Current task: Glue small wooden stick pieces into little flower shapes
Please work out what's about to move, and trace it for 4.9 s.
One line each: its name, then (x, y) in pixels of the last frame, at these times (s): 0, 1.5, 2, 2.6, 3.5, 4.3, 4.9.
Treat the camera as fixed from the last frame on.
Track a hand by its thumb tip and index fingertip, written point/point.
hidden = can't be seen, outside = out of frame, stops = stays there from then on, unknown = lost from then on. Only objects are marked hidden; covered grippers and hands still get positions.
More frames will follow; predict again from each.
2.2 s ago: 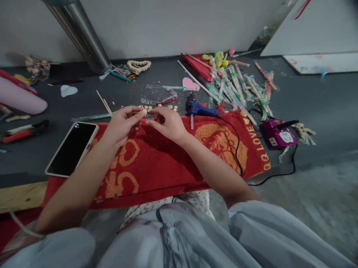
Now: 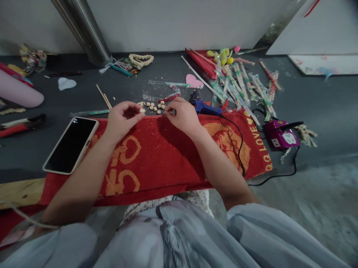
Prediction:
small wooden stick flower: (142, 111) (155, 127) hidden hidden hidden hidden hidden
left hand: (147, 115)/(141, 110) (152, 127)/(155, 127) (151, 127)/(152, 128) (153, 127)/(152, 129) (152, 129)/(153, 128) (154, 132)/(154, 132) (155, 132)/(154, 132)
right hand: (167, 111)/(166, 114) (159, 128)/(157, 127) (156, 128)/(156, 128) (159, 128)/(157, 128) (157, 128)/(156, 129) (159, 130)/(157, 132) (160, 130)/(158, 132)

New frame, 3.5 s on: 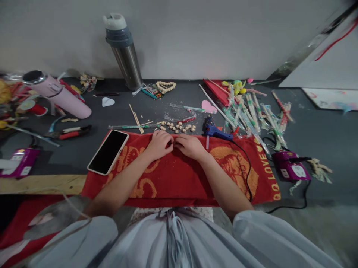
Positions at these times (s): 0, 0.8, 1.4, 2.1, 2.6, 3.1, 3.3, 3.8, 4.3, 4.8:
left hand: (172, 144)/(172, 144) (173, 147)/(173, 147) (173, 147)/(173, 147) (173, 146)/(173, 146) (172, 144)/(172, 145) (152, 133)/(156, 131) stops

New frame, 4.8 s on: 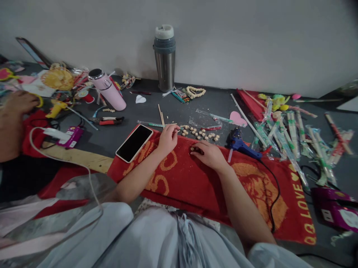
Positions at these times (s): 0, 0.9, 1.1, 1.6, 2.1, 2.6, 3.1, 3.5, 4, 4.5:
tan creased paper sheet: (23, 100) (23, 100) (23, 100) (23, 100) (23, 100) (73, 102) (91, 118) (97, 109) (131, 115) (174, 140)
left hand: (174, 133)/(179, 130) (173, 131)/(177, 128) (168, 131)/(171, 128) (139, 128)/(139, 124) (101, 117)/(92, 110) (96, 114)/(88, 108) (112, 125)/(102, 120) (97, 117)/(96, 115) (136, 134)/(137, 132) (186, 163)/(187, 164)
right hand: (192, 152)/(191, 150) (191, 153)/(192, 150) (191, 153)/(192, 150) (191, 152)/(192, 150) (191, 151)/(191, 149) (191, 151)/(191, 149) (191, 150)/(191, 149) (191, 149)/(191, 148) (193, 147)/(193, 148) (204, 138)/(201, 145)

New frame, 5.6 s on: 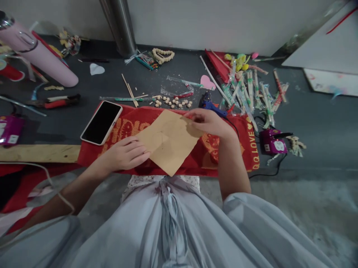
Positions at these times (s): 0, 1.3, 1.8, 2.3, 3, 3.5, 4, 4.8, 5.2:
tan creased paper sheet: (168, 141) (172, 131) (173, 133) (174, 136) stops
small wooden stick flower: hidden hidden (171, 112) (170, 113) (171, 121) (173, 127) stops
left hand: (143, 152)/(147, 155) (160, 132)/(165, 127) (163, 125)/(167, 123) (168, 114)/(167, 115) (172, 129)/(172, 130) stops
right hand: (189, 125)/(183, 119) (188, 129)/(186, 124) (178, 133)/(177, 125) (174, 137)/(177, 126) stops

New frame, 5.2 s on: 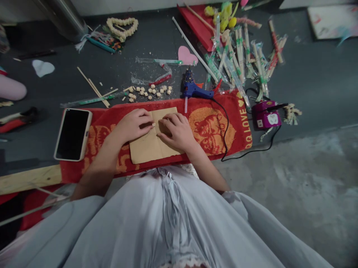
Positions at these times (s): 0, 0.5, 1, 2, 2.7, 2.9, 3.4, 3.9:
small wooden stick flower: hidden hidden hidden (158, 92) (160, 124) stops
right hand: (157, 135)/(159, 122) (157, 135)/(159, 122) (162, 120)/(161, 115) (157, 92)/(154, 92) (162, 125)/(160, 125) (164, 123)/(161, 126) (160, 125)/(162, 127) (161, 124)/(163, 125)

